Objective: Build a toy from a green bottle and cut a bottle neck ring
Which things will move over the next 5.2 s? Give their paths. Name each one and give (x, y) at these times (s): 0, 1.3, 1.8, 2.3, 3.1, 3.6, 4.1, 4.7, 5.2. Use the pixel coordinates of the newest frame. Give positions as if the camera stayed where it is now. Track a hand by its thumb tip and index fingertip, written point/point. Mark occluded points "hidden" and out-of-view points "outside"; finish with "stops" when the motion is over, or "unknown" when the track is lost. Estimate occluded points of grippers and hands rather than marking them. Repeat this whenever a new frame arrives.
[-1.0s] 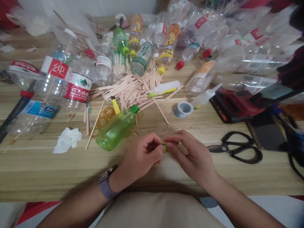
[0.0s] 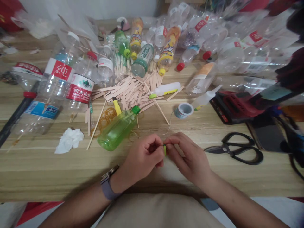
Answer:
small yellow-green bottle neck ring: (165, 150) (163, 141) (163, 144) (164, 146) (167, 143) (171, 148) (168, 147) (169, 148) (168, 144)
left hand: (163, 152)/(161, 152) (155, 143)/(160, 149) (156, 145)/(161, 151) (157, 145)/(162, 151) (162, 144)/(167, 148) (163, 149)/(170, 151) (165, 152)/(169, 155) (164, 152)/(170, 160) (168, 147)/(169, 152)
right hand: (169, 144)/(163, 147) (169, 140)/(165, 144) (178, 160)/(170, 160) unknown

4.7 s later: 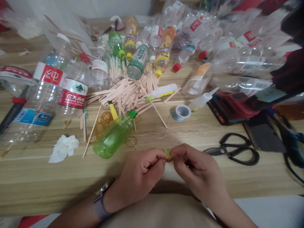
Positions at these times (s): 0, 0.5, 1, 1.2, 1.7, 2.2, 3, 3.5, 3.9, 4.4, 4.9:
small yellow-green bottle neck ring: (167, 155) (166, 150) (166, 145) (166, 146) (170, 151) (169, 153) (171, 160) (166, 162) (162, 158) (162, 155) (159, 152)
glue bottle with yellow-green label and long nozzle: (201, 101) (201, 101) (201, 101) (201, 101) (201, 101) (201, 101) (201, 101) (201, 101) (204, 103) (208, 138) (199, 113)
left hand: (162, 159)/(169, 168) (166, 154)/(168, 158) (165, 151)/(167, 156) (165, 151)/(165, 156) (165, 154)/(170, 162) (162, 155)/(174, 159) (167, 161)/(171, 170) (162, 162)/(161, 169) (163, 158)/(156, 161) (162, 157)/(157, 157) (158, 154)/(155, 156)
right hand: (177, 156)/(171, 163) (170, 154)/(167, 155) (173, 153)/(168, 154) (171, 152)/(167, 154) (168, 151)/(172, 164) (170, 152)/(176, 164) (164, 158)/(173, 169) (211, 111)/(215, 105) (193, 107)/(204, 105) (208, 139)/(205, 129) (206, 105)/(191, 100)

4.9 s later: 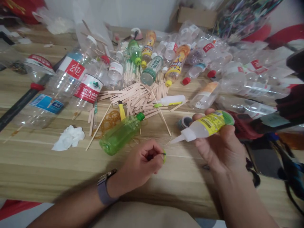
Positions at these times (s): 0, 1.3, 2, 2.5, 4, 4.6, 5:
glue bottle with yellow-green label and long nozzle: (208, 125) (209, 139) (210, 141) (208, 148) (213, 150) (212, 148) (211, 148)
right hand: (217, 119)/(201, 112) (221, 157)/(199, 132) (219, 158)/(200, 134) (221, 175)/(198, 140) (217, 178)/(198, 142) (218, 164)/(199, 139) (215, 174)/(197, 141)

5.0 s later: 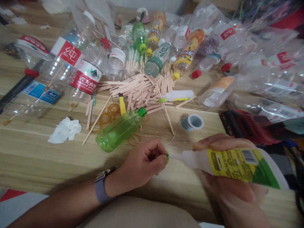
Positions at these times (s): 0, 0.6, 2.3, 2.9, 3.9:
glue bottle with yellow-green label and long nozzle: (235, 165) (236, 165) (236, 167) (233, 152) (228, 146)
right hand: (239, 201)/(211, 148) (241, 200)/(213, 149) (243, 206)/(216, 148) (233, 166)/(213, 139) (235, 155)/(214, 134)

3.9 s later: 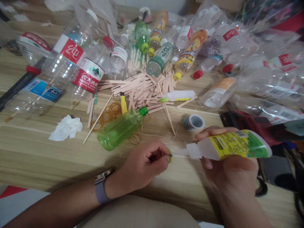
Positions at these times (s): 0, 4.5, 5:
glue bottle with yellow-green label and long nozzle: (229, 145) hidden (231, 161)
left hand: (168, 159)/(165, 163) (167, 156)/(163, 157) (163, 157)/(162, 162)

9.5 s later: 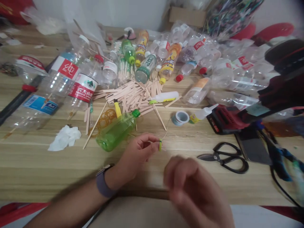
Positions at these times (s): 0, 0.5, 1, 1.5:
small yellow-green bottle neck ring: (161, 145) (164, 149) (169, 148) (167, 148)
left hand: (163, 143)/(160, 145) (163, 146)/(162, 150) (163, 147)/(162, 151) (164, 149)/(164, 155)
right hand: (170, 169)/(171, 173) (160, 153)/(158, 142) (164, 153)/(163, 142) (163, 152)/(162, 141)

